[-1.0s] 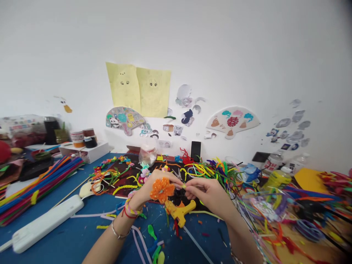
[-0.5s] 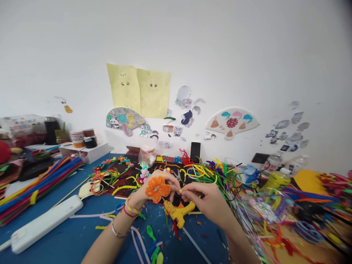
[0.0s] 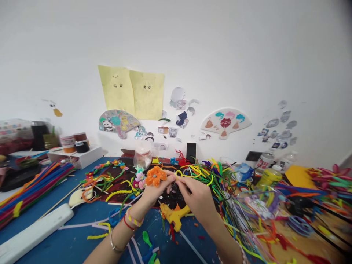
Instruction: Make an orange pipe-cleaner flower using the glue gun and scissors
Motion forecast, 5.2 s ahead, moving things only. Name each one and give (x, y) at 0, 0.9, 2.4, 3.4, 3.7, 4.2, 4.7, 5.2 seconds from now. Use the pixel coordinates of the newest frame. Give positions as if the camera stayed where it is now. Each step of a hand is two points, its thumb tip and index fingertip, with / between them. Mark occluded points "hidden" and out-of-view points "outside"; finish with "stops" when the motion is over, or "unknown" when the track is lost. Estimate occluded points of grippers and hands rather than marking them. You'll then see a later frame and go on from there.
small pale yellow balloon: (176, 177) (173, 183) (176, 183) (175, 191) (174, 195) (179, 198) (181, 186) (179, 183)
left hand: (175, 175)/(176, 178) (171, 181)/(171, 184) (177, 186)/(177, 182) (172, 184)/(174, 190) (175, 189)/(174, 194) (178, 195)/(179, 197) (179, 182)/(179, 186) unknown
right hand: (179, 183)/(175, 181) (177, 182)/(174, 182) (182, 182)/(179, 185) (181, 188)/(177, 189) (180, 190)/(175, 191) (182, 190)/(179, 192) (186, 184)/(184, 186) (182, 181)/(181, 184)

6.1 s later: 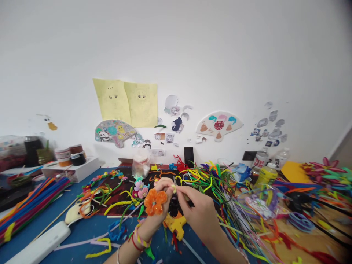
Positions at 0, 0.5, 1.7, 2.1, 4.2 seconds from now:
small pale yellow balloon: (174, 188) (173, 189) (176, 195) (175, 189) (162, 170)
black-handled scissors: hidden hidden (177, 184) (177, 184) (176, 195)
right hand: (181, 193)/(174, 192) (179, 195)/(172, 193) (174, 197)/(185, 195) (177, 191)/(189, 192) (180, 197)/(186, 197)

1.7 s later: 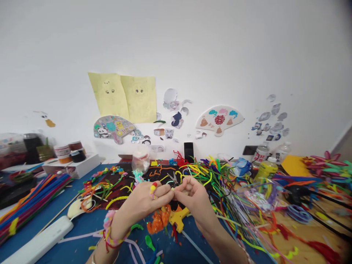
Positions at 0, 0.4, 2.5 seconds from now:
small pale yellow balloon: (174, 190) (174, 185) (160, 165)
black-handled scissors: (175, 182) (175, 182) (176, 189)
right hand: (172, 192)/(183, 190) (175, 186)/(187, 188) (180, 191)/(185, 191)

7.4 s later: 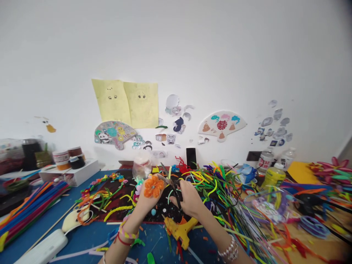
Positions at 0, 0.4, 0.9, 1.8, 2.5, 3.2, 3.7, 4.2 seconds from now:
small pale yellow balloon: hidden hidden hidden (178, 184) (178, 195) (178, 200) (177, 199) (177, 192)
black-handled scissors: (175, 190) (175, 189) (180, 181) hidden hidden hidden hidden hidden
right hand: (175, 195)/(179, 192) (175, 193)/(179, 194) (181, 190)/(183, 183) (180, 184)/(178, 185) (178, 195)/(179, 201) (179, 201)/(180, 206) (179, 199)/(181, 204) (178, 191)/(177, 195)

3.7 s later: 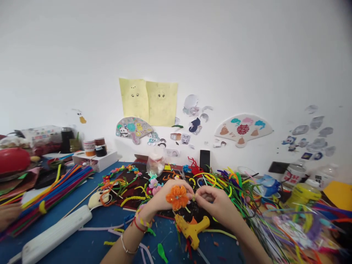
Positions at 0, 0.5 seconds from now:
small pale yellow balloon: (194, 197) (194, 190)
right hand: (195, 197)/(197, 203) (195, 189)/(194, 193)

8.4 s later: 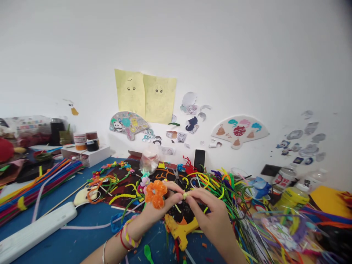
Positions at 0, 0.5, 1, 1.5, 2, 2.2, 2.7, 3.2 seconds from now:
small pale yellow balloon: (184, 196) (187, 196) (188, 213) (183, 211) (185, 215) (183, 215) (186, 207) (184, 203)
left hand: (182, 193)/(183, 195) (185, 196)/(185, 198) (186, 210)/(185, 212) (182, 208)/(180, 212) (182, 213)/(180, 214) (181, 212)/(178, 214) (182, 208)/(188, 206) (181, 203)/(184, 201)
right hand: (189, 198)/(186, 200) (193, 197)/(189, 199) (192, 210)/(188, 211) (188, 211)/(184, 209) (187, 211)/(183, 213) (186, 212)/(182, 211) (189, 206)/(187, 213) (186, 205)/(185, 211)

